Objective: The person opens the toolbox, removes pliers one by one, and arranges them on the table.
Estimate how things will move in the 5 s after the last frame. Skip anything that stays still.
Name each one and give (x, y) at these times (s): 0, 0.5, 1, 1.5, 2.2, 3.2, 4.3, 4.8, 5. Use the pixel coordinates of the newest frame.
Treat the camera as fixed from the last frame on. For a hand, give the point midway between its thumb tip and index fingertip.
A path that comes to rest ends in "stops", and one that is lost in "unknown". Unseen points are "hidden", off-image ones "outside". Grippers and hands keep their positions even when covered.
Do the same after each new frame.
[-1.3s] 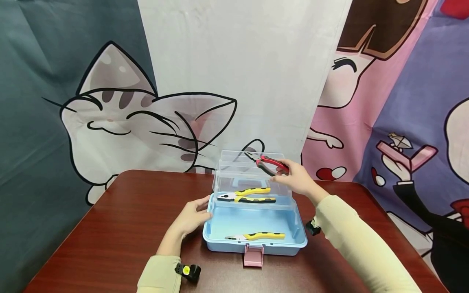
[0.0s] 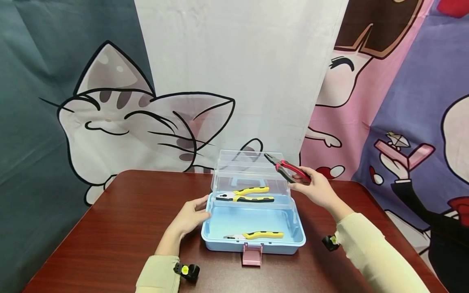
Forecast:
red and black pliers: (285, 168) (292, 172) (297, 176) (303, 181) (307, 187) (311, 194) (313, 199) stops
right hand: (292, 177) (298, 182) (304, 186) (310, 191) (314, 197) (319, 204) (320, 209) (320, 212) (321, 214)

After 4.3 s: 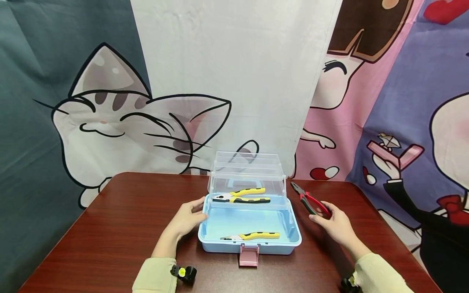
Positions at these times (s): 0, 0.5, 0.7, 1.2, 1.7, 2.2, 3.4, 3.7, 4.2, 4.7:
red and black pliers: (309, 199) (310, 201) (309, 202) (312, 204) (313, 205) (315, 205) (315, 208) (314, 209) (312, 209) (311, 211)
right hand: (316, 209) (316, 212) (316, 213) (317, 215) (319, 217) (322, 215) (324, 219) (322, 223) (320, 226) (318, 230)

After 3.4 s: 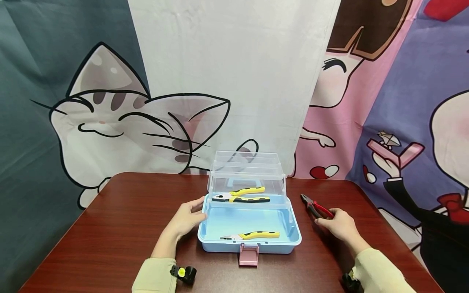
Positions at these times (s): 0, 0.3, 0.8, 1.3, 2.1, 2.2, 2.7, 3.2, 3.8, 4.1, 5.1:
right hand: (324, 218) (322, 222) (320, 225) (318, 229) (314, 230) (314, 231) (313, 231) (314, 231) (311, 220) (307, 213) (296, 205)

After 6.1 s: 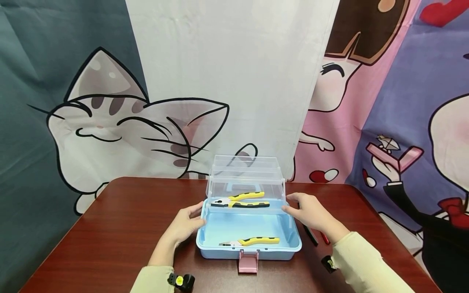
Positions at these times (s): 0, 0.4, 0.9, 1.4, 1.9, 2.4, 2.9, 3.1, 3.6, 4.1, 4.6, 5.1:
right hand: (285, 204) (282, 202) (276, 201) (271, 201) (266, 200) (261, 200) (257, 200) (256, 200) (256, 202) (260, 199) (256, 200) (255, 203)

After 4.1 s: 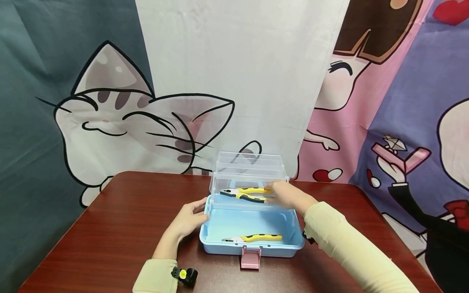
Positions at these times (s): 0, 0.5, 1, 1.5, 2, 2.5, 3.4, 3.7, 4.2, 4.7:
large yellow and black pliers: (248, 195) (248, 194) (248, 195) (248, 196) (249, 196) (253, 197) (260, 196) (263, 195) (268, 194) (274, 195)
right hand: (263, 197) (260, 198) (259, 200) (259, 202) (259, 203) (265, 202) (273, 201) (276, 202) (281, 202) (288, 202)

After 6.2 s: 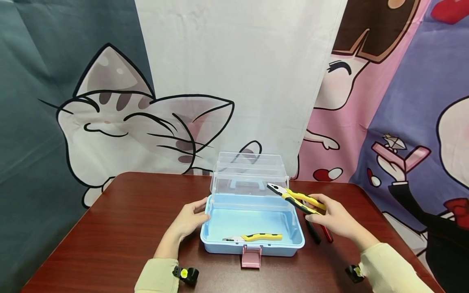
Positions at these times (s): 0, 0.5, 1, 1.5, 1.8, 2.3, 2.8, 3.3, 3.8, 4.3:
large yellow and black pliers: (295, 199) (301, 200) (306, 200) (311, 201) (313, 201) (318, 202) (321, 203) (325, 204) (328, 204) (331, 204)
right hand: (308, 208) (313, 209) (319, 211) (323, 212) (325, 213) (330, 214) (332, 215) (336, 215) (338, 215) (341, 217)

